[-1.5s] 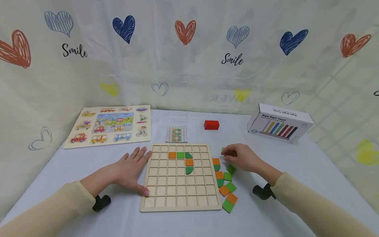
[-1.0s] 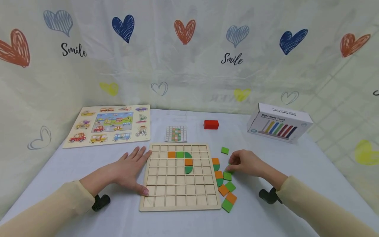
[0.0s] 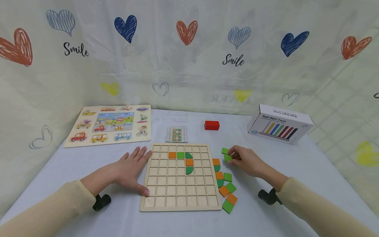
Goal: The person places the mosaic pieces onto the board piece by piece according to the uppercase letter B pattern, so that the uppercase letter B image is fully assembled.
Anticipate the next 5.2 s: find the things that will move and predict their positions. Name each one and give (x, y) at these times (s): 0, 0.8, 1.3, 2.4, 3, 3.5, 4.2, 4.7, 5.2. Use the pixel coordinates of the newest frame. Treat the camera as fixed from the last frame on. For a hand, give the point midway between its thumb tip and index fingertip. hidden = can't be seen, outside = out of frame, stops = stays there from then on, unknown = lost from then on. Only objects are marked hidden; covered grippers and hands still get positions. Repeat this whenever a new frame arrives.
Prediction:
light green square tile: (227, 158) (188, 164) (182, 170) stops
light green square tile: (225, 151) (225, 151) (225, 151) (225, 151) (225, 151) (225, 151) (225, 150) (207, 149) (181, 156)
right hand: (232, 161) (195, 167) (187, 173) (186, 172) (200, 161) (229, 146) (231, 152) (213, 151) (187, 158)

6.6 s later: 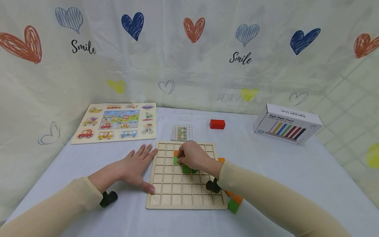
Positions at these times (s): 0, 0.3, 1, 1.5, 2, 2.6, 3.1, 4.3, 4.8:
orange square tile: (221, 160) (221, 160) (221, 160) (221, 161) (221, 158) (220, 153) (192, 162) (177, 170) (176, 169)
right hand: (182, 163) (182, 163) (225, 156) (227, 161) (227, 160) (226, 155) (199, 164) (182, 173) (182, 173)

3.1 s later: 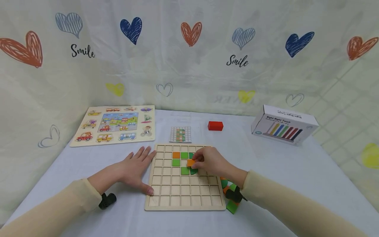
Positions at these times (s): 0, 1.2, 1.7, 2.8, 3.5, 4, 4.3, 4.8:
orange square tile: (191, 163) (175, 171) stops
light green square tile: (232, 177) (232, 177) (232, 177) (232, 177) (232, 173) (232, 170) (219, 167) (190, 175)
right hand: (197, 165) (181, 174) (180, 174) (227, 165) (236, 175) (237, 172) (224, 170) (196, 178)

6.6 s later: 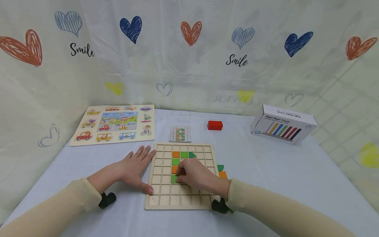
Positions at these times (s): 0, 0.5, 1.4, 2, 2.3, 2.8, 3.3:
right hand: (181, 181) (181, 182) (228, 171) (229, 176) stops

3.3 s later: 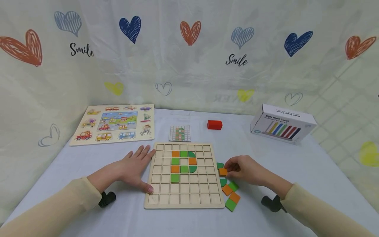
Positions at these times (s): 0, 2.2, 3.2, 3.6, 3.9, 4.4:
orange square tile: (223, 172) (184, 178) stops
right hand: (229, 174) (190, 181) (226, 163) (223, 167) stops

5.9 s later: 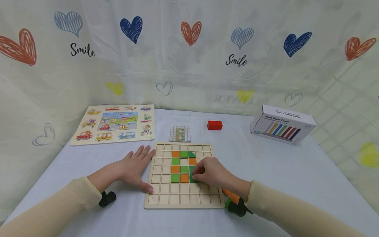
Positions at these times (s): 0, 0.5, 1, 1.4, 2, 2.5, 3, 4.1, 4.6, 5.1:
right hand: (197, 179) (198, 181) (201, 179) (202, 180) (203, 172) (200, 172) (199, 172) (236, 182) (235, 185) (230, 193)

